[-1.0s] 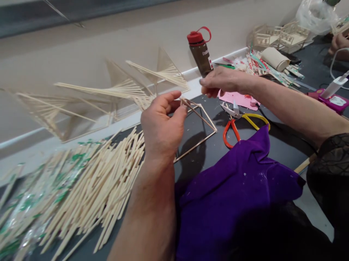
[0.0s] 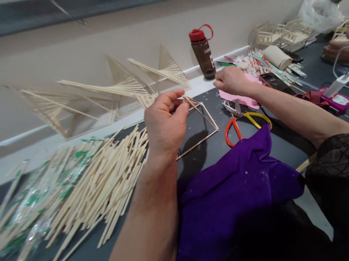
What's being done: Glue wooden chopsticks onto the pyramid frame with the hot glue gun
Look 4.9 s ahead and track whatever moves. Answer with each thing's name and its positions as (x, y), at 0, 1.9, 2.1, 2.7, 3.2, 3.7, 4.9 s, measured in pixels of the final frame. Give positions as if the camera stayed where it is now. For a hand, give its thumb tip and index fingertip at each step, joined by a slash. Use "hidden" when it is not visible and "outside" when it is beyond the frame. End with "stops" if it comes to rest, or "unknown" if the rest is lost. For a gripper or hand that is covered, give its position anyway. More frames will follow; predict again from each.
left hand: (188, 104)/(185, 92) (152, 138)/(146, 127) (159, 144)/(156, 136) (75, 152)/(100, 156) (59, 161)/(63, 158) (3, 161)/(70, 164) (41, 158)/(79, 159)
right hand: (218, 83)/(219, 89) (232, 134)/(232, 130) (235, 130)/(236, 128) (131, 169)/(144, 167) (161, 179)/(165, 178) (160, 187)/(166, 181) (138, 191)/(145, 186)

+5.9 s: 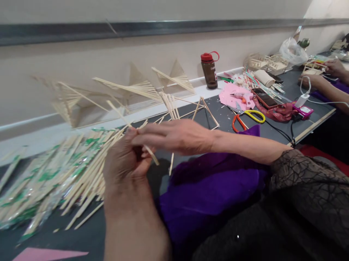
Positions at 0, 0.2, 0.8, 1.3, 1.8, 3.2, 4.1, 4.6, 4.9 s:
bare wooden chopstick: (133, 133) (141, 130) (149, 130) (149, 130) (151, 130) (152, 127) (141, 122) (142, 121) (87, 135)
bare wooden chopstick: hidden hidden hidden (245, 113) (265, 100) (151, 130) (147, 128) (151, 132) (153, 158)
left hand: (138, 119)/(146, 131) (146, 120)/(151, 132) (154, 127)/(159, 132) (154, 127)/(160, 132) (156, 126)/(161, 132) (158, 135)/(161, 135) (163, 135)/(159, 138) (165, 136)/(160, 138) (115, 133)/(113, 142)
right hand: (155, 141)/(133, 143) (228, 112)/(227, 116) (250, 127)/(251, 127) (262, 121)/(258, 118) (284, 98)/(277, 99) (178, 141)/(180, 142) (173, 143)/(176, 149) (166, 149)/(173, 152) (179, 165)/(182, 166)

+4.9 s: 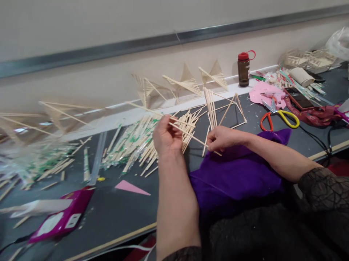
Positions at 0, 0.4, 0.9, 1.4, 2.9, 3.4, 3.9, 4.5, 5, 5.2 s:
bare wooden chopstick: (194, 138) (215, 95) (219, 95) (217, 98) (214, 108) (214, 108) (215, 109) stops
left hand: (173, 115)/(171, 121) (181, 130)/(176, 127) (207, 114)/(206, 126) (220, 127)/(218, 129) (222, 129)/(218, 133) (222, 129)/(218, 133) (222, 131)/(219, 135) (215, 130)/(216, 132) (182, 122)/(183, 123) (177, 120)/(178, 122)
right hand: (211, 148)/(214, 149) (215, 116)/(215, 114) (214, 112)/(217, 112) (214, 111)/(217, 113) (216, 122)/(216, 130) (217, 122)/(217, 130) (218, 123)/(218, 131) (219, 124)/(220, 133) stops

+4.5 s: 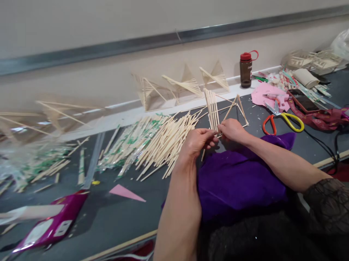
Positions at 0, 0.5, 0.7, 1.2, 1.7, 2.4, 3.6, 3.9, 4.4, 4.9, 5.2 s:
left hand: (216, 133)/(216, 135) (181, 125)/(182, 126) (176, 122)/(177, 125) (178, 152)/(181, 152) (176, 165)/(178, 164) (165, 156)/(167, 152) (187, 141)/(189, 141) (188, 144)/(191, 142) (186, 141)/(188, 140) (180, 141)/(183, 140) (182, 138)/(183, 144)

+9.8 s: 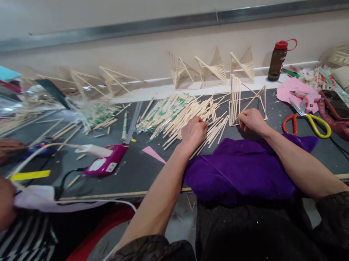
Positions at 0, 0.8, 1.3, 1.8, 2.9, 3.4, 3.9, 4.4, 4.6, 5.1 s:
bare wooden chopstick: hidden hidden hidden hidden hidden (181, 122) (190, 110) (191, 117) (187, 121) hidden
left hand: (207, 125)/(208, 127) (197, 123)/(201, 121) (204, 131)/(208, 130) (212, 125)/(212, 123) (185, 138)/(188, 138) (187, 125)/(184, 123) (198, 116)/(192, 117) (195, 122)/(192, 113) (193, 122)/(189, 113) (182, 122)/(180, 113)

